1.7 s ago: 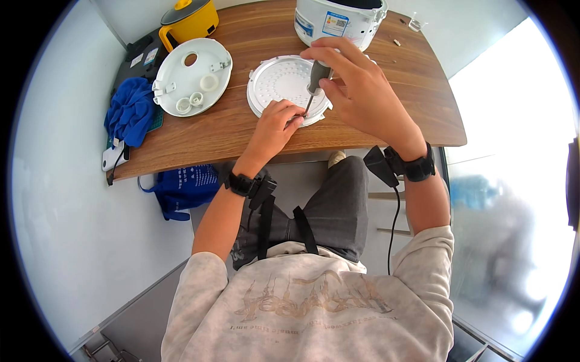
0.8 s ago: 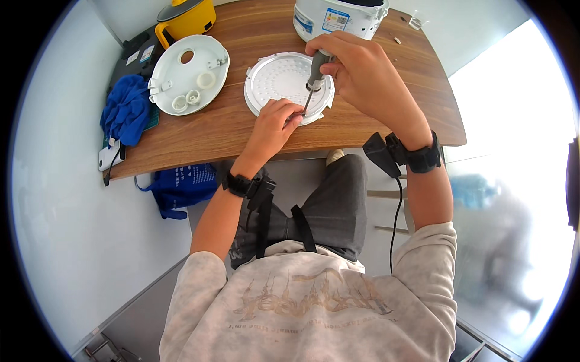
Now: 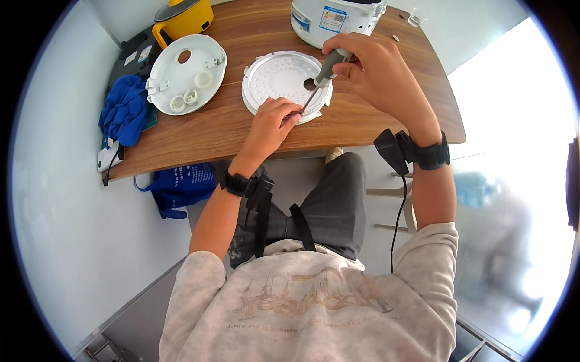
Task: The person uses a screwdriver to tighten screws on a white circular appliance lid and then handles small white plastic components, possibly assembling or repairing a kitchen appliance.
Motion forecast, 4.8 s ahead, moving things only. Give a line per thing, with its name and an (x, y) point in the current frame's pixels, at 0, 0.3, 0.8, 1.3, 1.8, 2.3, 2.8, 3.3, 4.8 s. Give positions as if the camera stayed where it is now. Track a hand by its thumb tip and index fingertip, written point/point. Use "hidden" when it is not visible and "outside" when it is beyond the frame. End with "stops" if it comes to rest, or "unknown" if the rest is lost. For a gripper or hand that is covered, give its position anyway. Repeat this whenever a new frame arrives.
gray-handled screwdriver: (322, 81) (326, 83) (330, 89) (381, 100) (366, 100) (359, 96) stops
white slotted valve insert: (190, 97) (190, 97) (190, 97) (190, 97) (190, 97) (190, 97) (190, 97) (191, 97) (273, 158)
left hand: (298, 116)/(301, 111) (299, 116)/(301, 109) (299, 116)/(301, 109) (297, 117)/(299, 110) (291, 124)/(293, 114) (292, 125)/(293, 119) (293, 123)/(292, 119) (189, 103)/(184, 93) (265, 148)/(270, 154)
right hand: (339, 66)/(331, 53) (335, 70)/(338, 58) (336, 79)/(345, 68) (394, 106)/(407, 105) (372, 113)/(384, 113) (364, 110)/(374, 105) (367, 113)/(375, 104) (369, 113)/(376, 101) (281, 172)/(277, 149)

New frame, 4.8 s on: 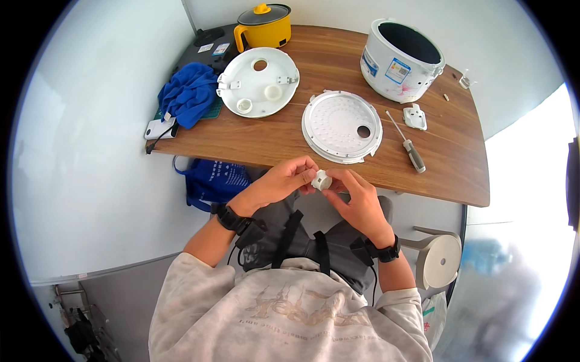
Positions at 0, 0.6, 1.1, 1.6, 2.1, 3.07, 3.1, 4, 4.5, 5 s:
white slotted valve insert: (322, 181) (349, 184) (358, 179) (351, 182) (346, 183) (348, 191) (348, 191) (349, 196) (347, 198) (355, 187)
white round valve cap: (244, 106) (243, 105) (250, 100) (318, 169) (330, 177) (339, 186) (339, 186) (336, 192) (334, 193) (343, 186)
left hand: (316, 170)/(317, 177) (246, 106)/(238, 94) (254, 105)/(248, 93) (325, 182)/(329, 163) (319, 164)/(340, 164) (333, 175)/(344, 176) (333, 175)/(344, 176) (330, 175)/(341, 183) (327, 168)/(339, 183) (338, 196)/(344, 184)
right hand: (324, 195)/(327, 175) (344, 195)/(352, 176) (352, 192)/(360, 173) (346, 197)/(352, 173) (342, 197)/(347, 175) (346, 203)/(348, 180) (346, 203)/(348, 180) (347, 206)/(349, 187) (346, 209)/(347, 189) (350, 198)/(357, 176)

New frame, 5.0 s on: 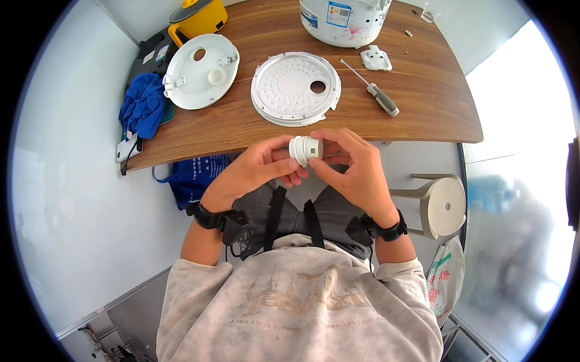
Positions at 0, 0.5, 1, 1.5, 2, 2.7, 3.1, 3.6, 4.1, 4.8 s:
white slotted valve insert: (313, 148) (315, 149) (311, 154) (310, 157) (310, 156) (311, 157) (305, 162) (301, 164) (301, 154) (299, 146)
white round valve cap: (298, 150) (296, 153) (296, 155) (295, 155) (296, 153) (297, 156) (291, 160) (289, 164) (289, 153) (285, 150)
left hand: (298, 162)/(307, 148) (284, 146)/(303, 161) (282, 141)/(301, 164) (283, 144)/(303, 167) (290, 148)/(305, 141) (294, 156)/(307, 142) (289, 159)/(300, 149) (292, 171)/(299, 150) (290, 173)/(295, 141) (295, 172)/(289, 137)
right hand: (312, 162)/(314, 136) (313, 160)/(316, 136) (313, 168)/(309, 139) (314, 169)/(305, 144) (315, 166)/(307, 144) (312, 169)/(308, 140) (306, 177)/(303, 148) (304, 175)/(304, 152) (302, 165)/(303, 142) (294, 160)/(295, 131)

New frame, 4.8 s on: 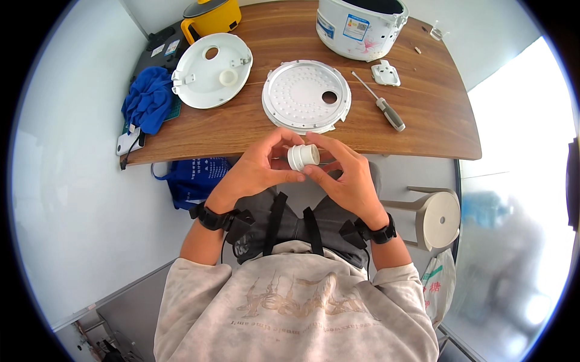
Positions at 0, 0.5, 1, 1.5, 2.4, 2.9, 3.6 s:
white slotted valve insert: (310, 155) (309, 159) (309, 164) (308, 159) (325, 156) (328, 159) (318, 159)
white round valve cap: (296, 157) (293, 158) (296, 161) (295, 162) (331, 162) stops
translucent white sealing ring: (228, 78) (228, 78) (228, 78) (228, 78) (228, 77) (228, 77) (271, 131)
left hand: (304, 180)/(300, 145) (299, 178)/(301, 146) (297, 179)/(308, 148) (301, 182)/(306, 147) (230, 82)/(224, 68) (227, 81)/(226, 71) (279, 127)/(280, 121)
right hand: (305, 169)/(308, 140) (300, 173)/(308, 149) (316, 158)/(312, 157) (307, 173)/(309, 149) (319, 167)/(326, 146) (325, 171)/(328, 151) (316, 173)/(319, 149)

